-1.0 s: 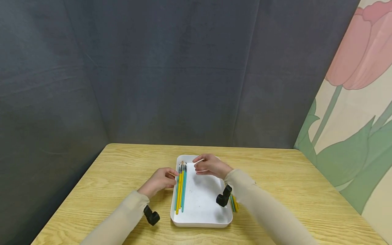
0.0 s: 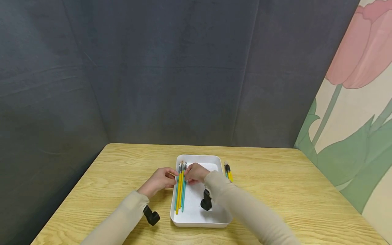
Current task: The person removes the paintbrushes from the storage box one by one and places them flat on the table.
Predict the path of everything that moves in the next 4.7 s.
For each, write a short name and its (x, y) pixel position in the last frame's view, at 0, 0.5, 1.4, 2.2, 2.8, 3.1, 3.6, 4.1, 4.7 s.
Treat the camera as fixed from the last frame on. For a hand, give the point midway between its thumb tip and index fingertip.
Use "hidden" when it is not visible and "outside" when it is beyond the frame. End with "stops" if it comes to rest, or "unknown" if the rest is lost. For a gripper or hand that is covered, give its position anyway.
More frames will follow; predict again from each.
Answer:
teal paintbrush: (184, 189) (185, 189) (190, 190) (199, 177) (220, 176) (231, 178) (236, 183) (238, 186) (237, 187)
right hand: (189, 178) (189, 180) (191, 179) (200, 165) (220, 164) (231, 166) (237, 174) (239, 176) (238, 177)

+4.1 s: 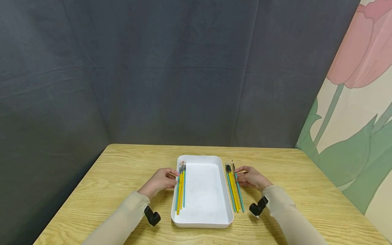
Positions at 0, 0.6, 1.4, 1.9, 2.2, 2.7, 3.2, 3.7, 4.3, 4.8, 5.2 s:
right hand: (239, 177) (239, 178) (239, 178) (239, 177) (238, 172) (226, 166) (210, 168) (196, 171) (189, 179) (189, 181) unknown

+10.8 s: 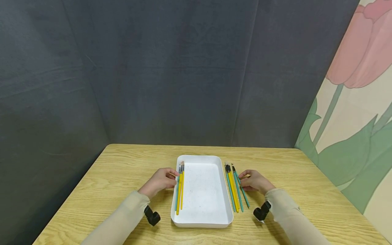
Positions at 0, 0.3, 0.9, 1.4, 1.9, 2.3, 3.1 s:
right hand: (244, 182) (244, 182) (243, 181) (237, 176) (219, 170) (205, 169) (190, 175)

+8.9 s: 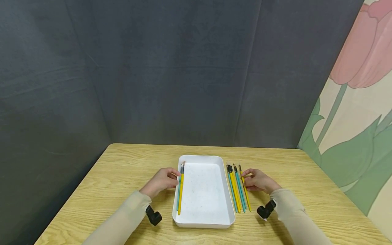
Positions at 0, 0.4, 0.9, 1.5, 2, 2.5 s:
right hand: (246, 181) (245, 181) (245, 182) (245, 181) (243, 174) (228, 169)

